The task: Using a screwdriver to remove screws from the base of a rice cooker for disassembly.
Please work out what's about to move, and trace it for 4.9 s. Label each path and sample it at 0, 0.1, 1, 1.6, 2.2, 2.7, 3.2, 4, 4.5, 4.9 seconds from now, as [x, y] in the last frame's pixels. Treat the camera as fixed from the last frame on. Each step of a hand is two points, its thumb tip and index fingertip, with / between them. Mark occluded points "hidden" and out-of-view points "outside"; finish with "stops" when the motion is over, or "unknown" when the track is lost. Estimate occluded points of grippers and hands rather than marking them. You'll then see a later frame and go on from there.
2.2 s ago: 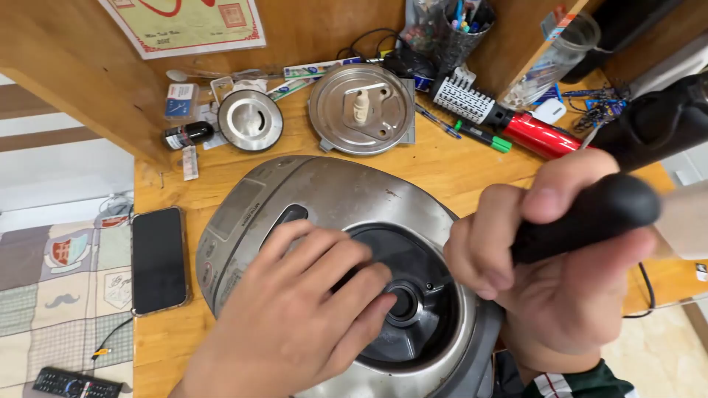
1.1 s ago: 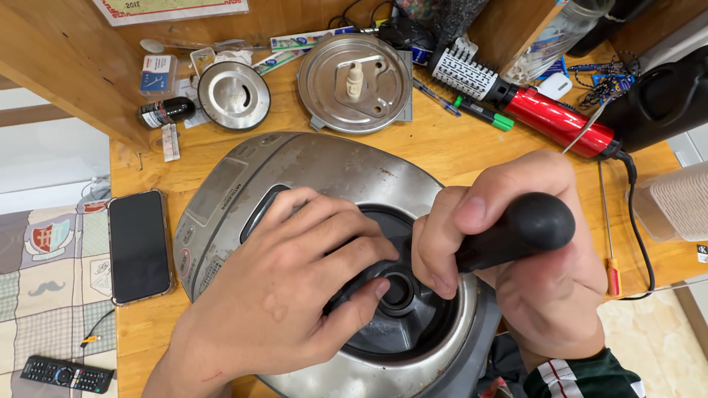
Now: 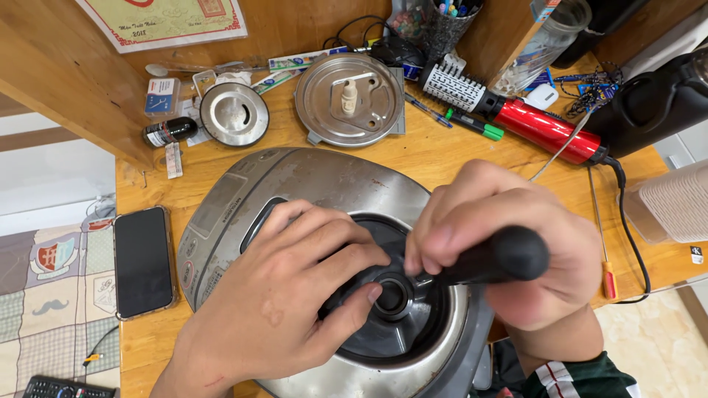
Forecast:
black-handled screwdriver: [481, 263] [472, 270] [494, 284] [487, 304] [475, 272] [487, 275] [472, 261] [475, 266] [481, 276] [479, 269]
right hand: [509, 295]/[436, 241] [470, 322]/[505, 222] [554, 280]/[466, 270] [464, 354]/[514, 310] [501, 326]/[501, 248] [484, 327]/[524, 253] [504, 276]/[498, 231] [513, 286]/[498, 231] [461, 316]/[519, 264] [465, 296]/[520, 243]

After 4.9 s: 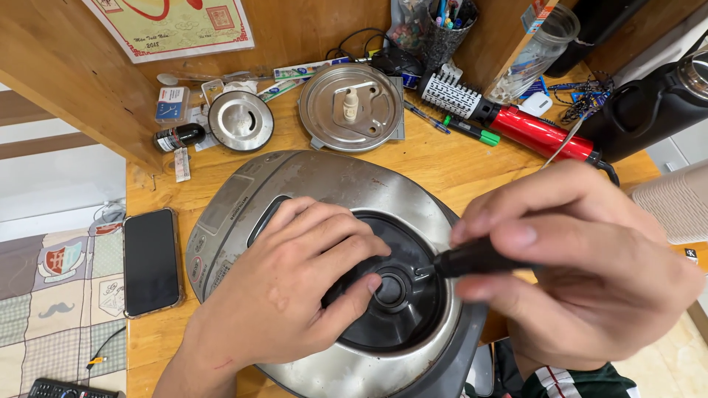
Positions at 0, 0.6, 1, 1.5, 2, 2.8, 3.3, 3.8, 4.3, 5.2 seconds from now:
black-handled screwdriver: [473, 258] [481, 260] [488, 292] [506, 272] [528, 261] outside [579, 346] [522, 176] [472, 147] [513, 305]
small screw: [418, 272] hidden hidden hidden hidden hidden [490, 309] hidden hidden hidden
left hand: [379, 276]/[383, 258] [408, 287]/[418, 265] [412, 263]/[424, 241] [415, 277]/[421, 239] [412, 277]/[428, 239] [402, 290]/[418, 287] [465, 310]/[409, 339] [427, 317]/[409, 322] [360, 309]/[359, 299] [346, 323]/[377, 301]
right hand: [461, 283]/[509, 232] [487, 298]/[492, 226] [482, 328]/[481, 264] [478, 292]/[511, 246] [510, 270]/[524, 227] [667, 209]/outside [533, 340]/[483, 316] [495, 177]/[490, 178] [472, 172]/[476, 168] outside/[578, 347]

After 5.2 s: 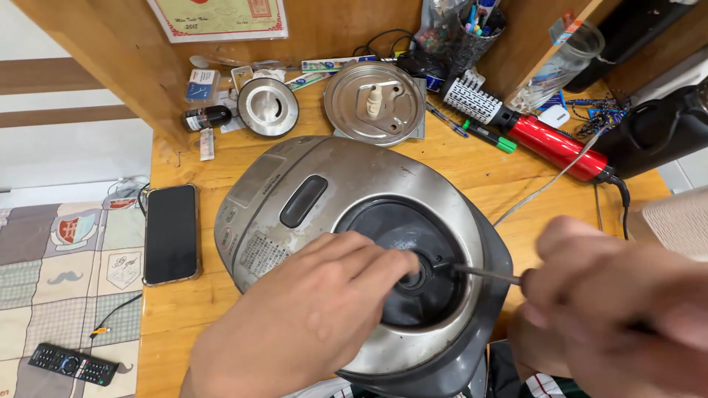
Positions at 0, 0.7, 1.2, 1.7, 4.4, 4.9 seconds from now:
black-handled screwdriver: [537, 284] [474, 275] [458, 276] [440, 269] [451, 268] [433, 275]
left hand: [369, 298]/[400, 279] [375, 291]/[392, 294] [396, 286]/[394, 282] [395, 284]/[375, 289] [402, 280]/[396, 274] [395, 282]/[381, 279]
right hand: [690, 361]/[594, 329] [486, 309]/[479, 262] [472, 304]/[452, 247] [445, 304]/[506, 234] unknown

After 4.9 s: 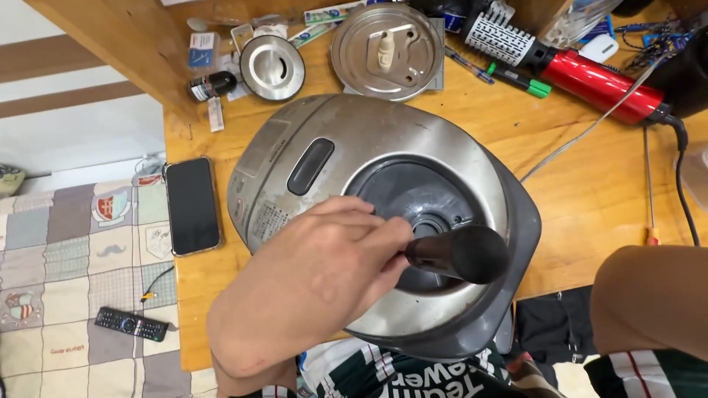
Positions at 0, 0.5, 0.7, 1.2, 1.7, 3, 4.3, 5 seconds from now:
black-handled screwdriver: [448, 253] [456, 254] [450, 250] [456, 263] [464, 263] [437, 249] [427, 246] [426, 251]
left hand: [407, 261]/[392, 258] [401, 258]/[384, 263] [406, 264]/[384, 260] [409, 261]/[384, 264] [404, 259]/[383, 269] [402, 260]/[391, 257] [396, 265]/[420, 218] [403, 267]/[417, 229]

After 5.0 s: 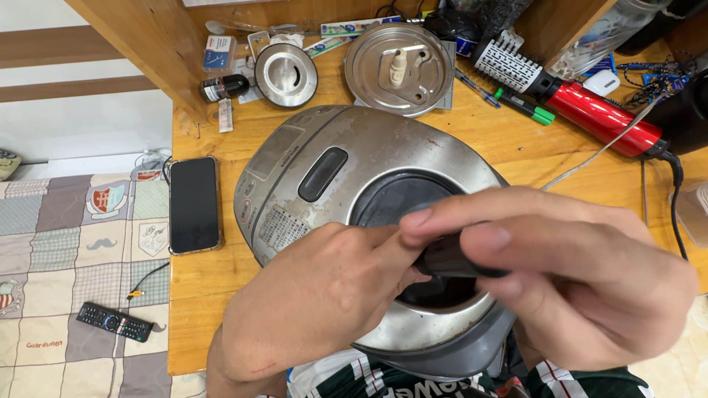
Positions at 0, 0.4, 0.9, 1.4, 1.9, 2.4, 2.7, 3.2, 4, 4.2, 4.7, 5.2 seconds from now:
black-handled screwdriver: [451, 258] [448, 260] [452, 251] [458, 248] [470, 241] [475, 253] [478, 244] [477, 261] [483, 247] [491, 245] [550, 299] [585, 338]
left hand: [418, 275]/[435, 238] [411, 273]/[412, 262] [435, 279]/[411, 264] [440, 276]/[445, 236] [450, 276]/[455, 230] [456, 283]/[453, 238] [413, 272]/[456, 231] [420, 262]/[448, 242] [416, 268]/[451, 232] [412, 269]/[446, 236] [418, 267]/[453, 245] [405, 270]/[449, 267]
right hand: [489, 298]/[477, 242] [461, 302]/[465, 237] [474, 281]/[473, 225] [475, 273]/[485, 214] [474, 276]/[493, 187] [469, 298]/[490, 201] [467, 282]/[504, 171] [475, 289]/[491, 219] [445, 280]/[488, 206] [465, 280]/[500, 195] [528, 284]/[530, 210] [519, 365]/[538, 334]

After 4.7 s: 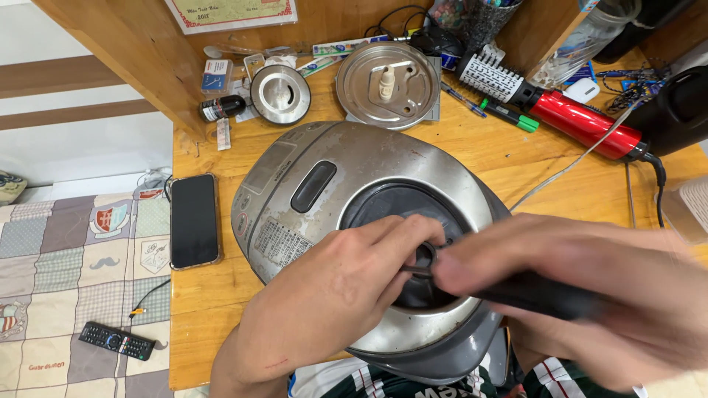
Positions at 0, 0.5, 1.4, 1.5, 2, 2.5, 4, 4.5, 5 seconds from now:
black-handled screwdriver: [520, 291] [576, 337] [501, 322] [498, 321] [495, 310] hidden hidden hidden hidden
silver and grey rice cooker: [370, 247] [370, 247] [376, 252] [374, 251] [357, 251] [383, 250] [381, 167] [378, 182] [381, 229]
left hand: [406, 270]/[438, 247] [395, 274]/[437, 269] [430, 394]/[416, 306] outside/[409, 306] [215, 207]/[246, 179] [227, 261]/[252, 217] [228, 262]/[252, 197] [239, 336]/[237, 264] outside/[263, 313]
right hand: [502, 279]/[498, 210] [515, 367]/[530, 335] [479, 351]/[478, 325] [474, 357]/[477, 325] [472, 359]/[480, 312] [517, 361]/[539, 301] [512, 93]/[481, 101] [478, 56]/[460, 94] [378, 76]/[381, 80]

